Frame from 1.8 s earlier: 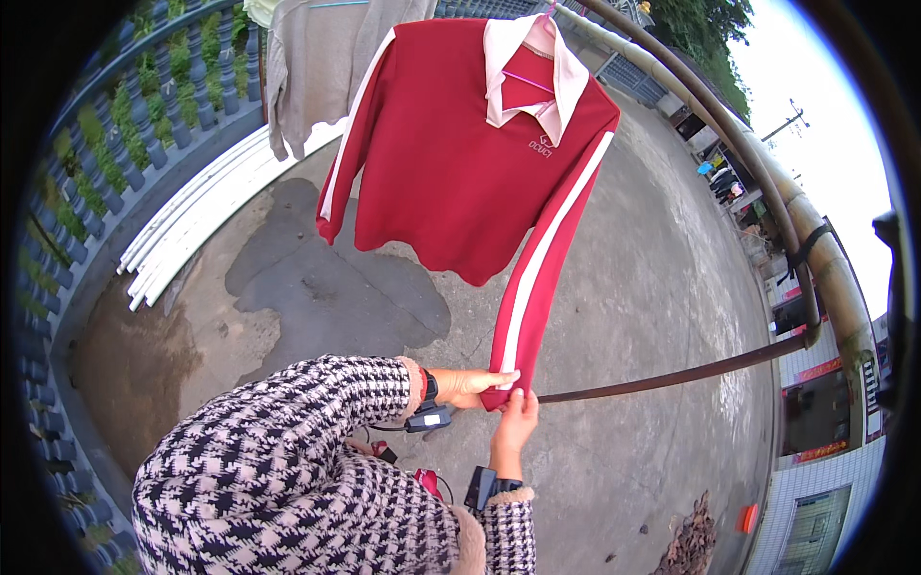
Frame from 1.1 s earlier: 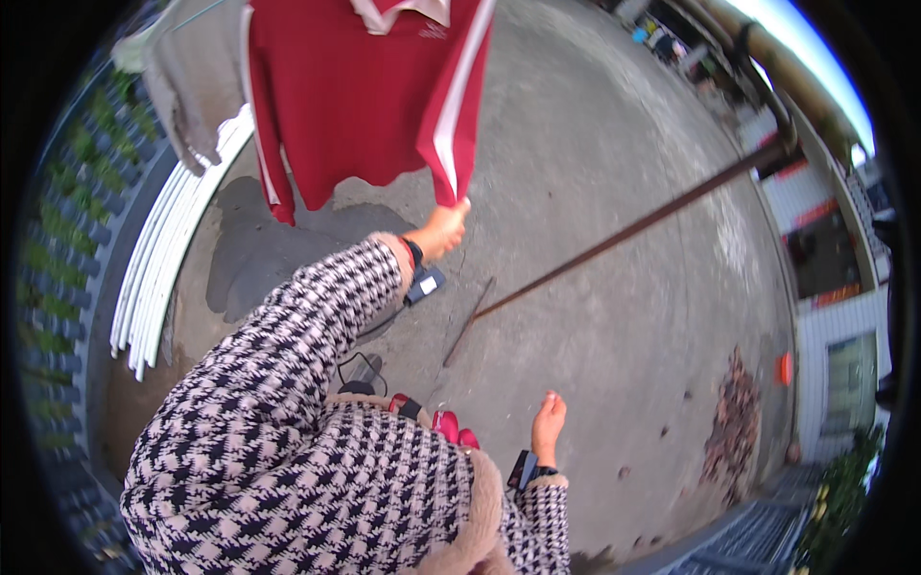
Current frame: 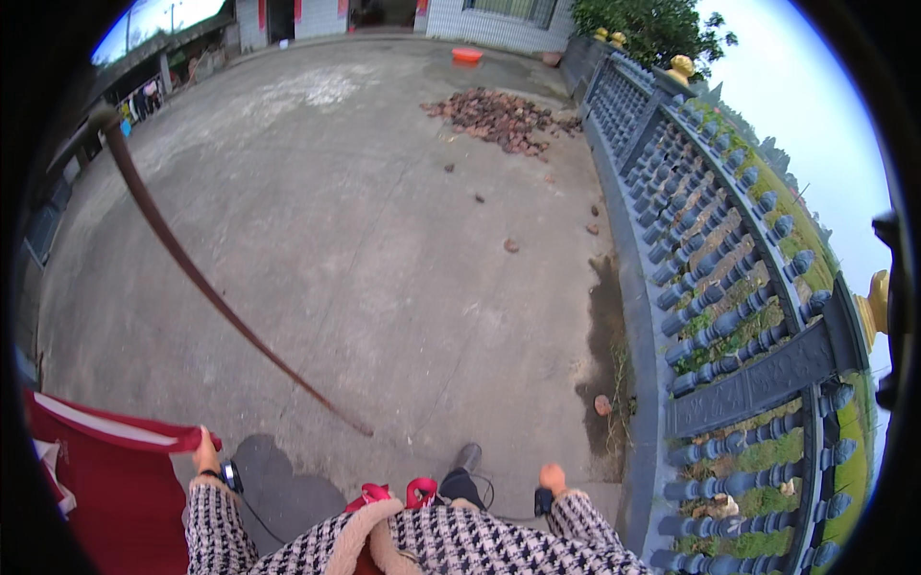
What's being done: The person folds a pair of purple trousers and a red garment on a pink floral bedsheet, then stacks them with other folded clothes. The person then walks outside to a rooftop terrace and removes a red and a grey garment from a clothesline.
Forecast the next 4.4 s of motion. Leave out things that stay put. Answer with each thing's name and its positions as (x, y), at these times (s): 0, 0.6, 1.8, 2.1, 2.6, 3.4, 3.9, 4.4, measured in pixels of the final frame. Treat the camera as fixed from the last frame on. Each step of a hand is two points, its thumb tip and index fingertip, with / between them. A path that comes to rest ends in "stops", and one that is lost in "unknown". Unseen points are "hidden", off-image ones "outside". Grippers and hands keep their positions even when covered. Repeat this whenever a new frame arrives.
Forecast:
left hand: (204, 425)/(202, 439) (386, 384)/(398, 399) (344, 288)/(346, 294) (330, 279)/(336, 283) (300, 257)/(300, 263) (331, 168)/(333, 174) (313, 147)/(314, 153) (324, 127)/(325, 133)
right hand: (540, 471)/(541, 475) (591, 366)/(592, 368) (573, 304)/(578, 307) (506, 205)/(509, 204) (457, 171)/(458, 175) (395, 122)/(398, 125) (393, 131)/(399, 132) (385, 118)/(390, 118)

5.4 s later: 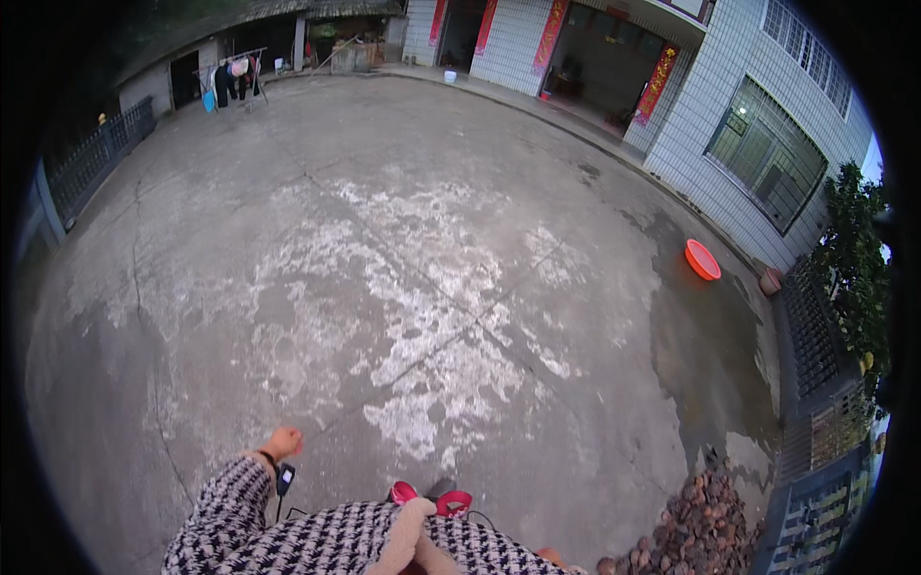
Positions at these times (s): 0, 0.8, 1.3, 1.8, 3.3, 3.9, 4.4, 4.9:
left hand: (299, 435)/(301, 442) (348, 304)/(343, 309) (421, 241)/(421, 246) (411, 225)/(407, 226) (518, 138)/(518, 140) (517, 144)/(516, 145) (549, 118)/(547, 121) (539, 122)/(539, 123)
right hand: (523, 565)/(527, 565) (549, 379)/(548, 386) (535, 290)/(536, 294) (551, 237)/(552, 241) (585, 193)/(586, 194) (592, 149)/(592, 150) (603, 158)/(604, 160) (613, 125)/(613, 125)

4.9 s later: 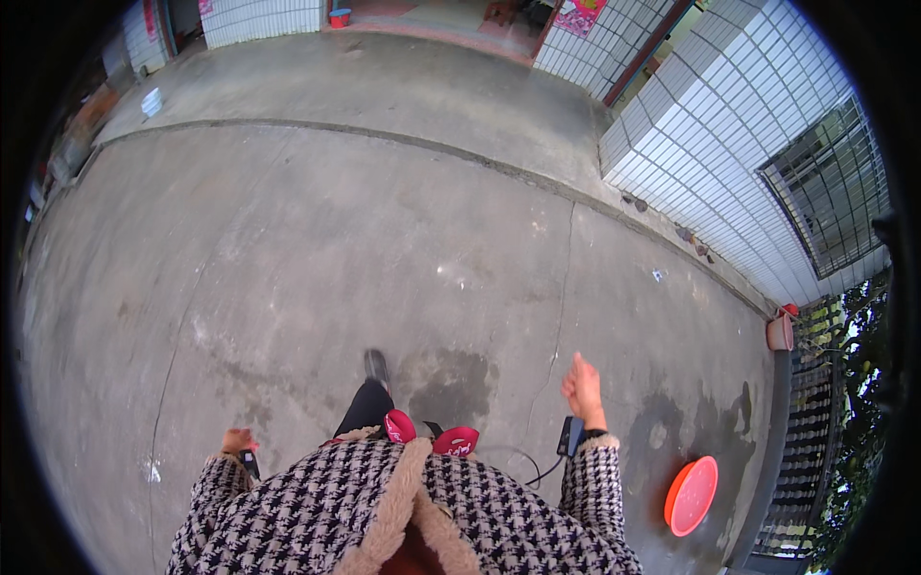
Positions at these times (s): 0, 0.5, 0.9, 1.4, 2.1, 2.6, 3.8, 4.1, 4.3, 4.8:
left hand: (246, 425)/(249, 435) (370, 195)/(372, 202) (456, 141)/(464, 150) (506, 68)/(502, 82) (551, 48)/(549, 54) (520, 41)/(518, 44) (461, 17)/(461, 17) (458, 2)/(458, 3) (471, 0)/(472, 2) (475, 4)/(473, 4)
right hand: (577, 362)/(576, 376) (481, 239)/(482, 252) (519, 163)/(509, 165) (536, 108)/(527, 115) (572, 67)/(566, 73) (571, 48)/(568, 49) (526, 11)/(528, 13) (529, 7)/(528, 10) (532, 8)/(533, 11) (519, 9)/(518, 11)

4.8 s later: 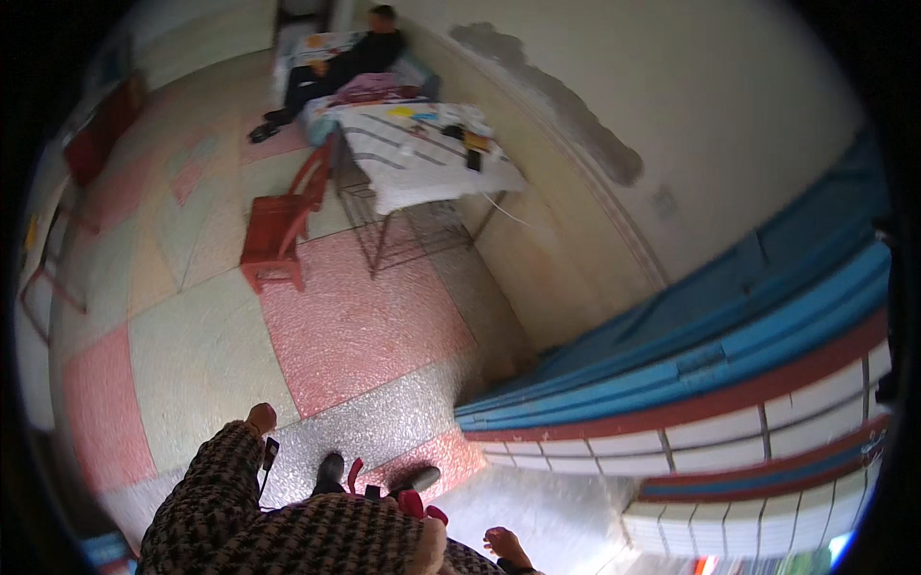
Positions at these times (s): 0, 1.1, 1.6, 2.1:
left hand: (273, 426)/(268, 428) (505, 480)/(499, 480) (612, 469)/(609, 471) (621, 456)/(618, 459)
right hand: (484, 531)/(482, 530) outside outside (670, 516)/(667, 515)

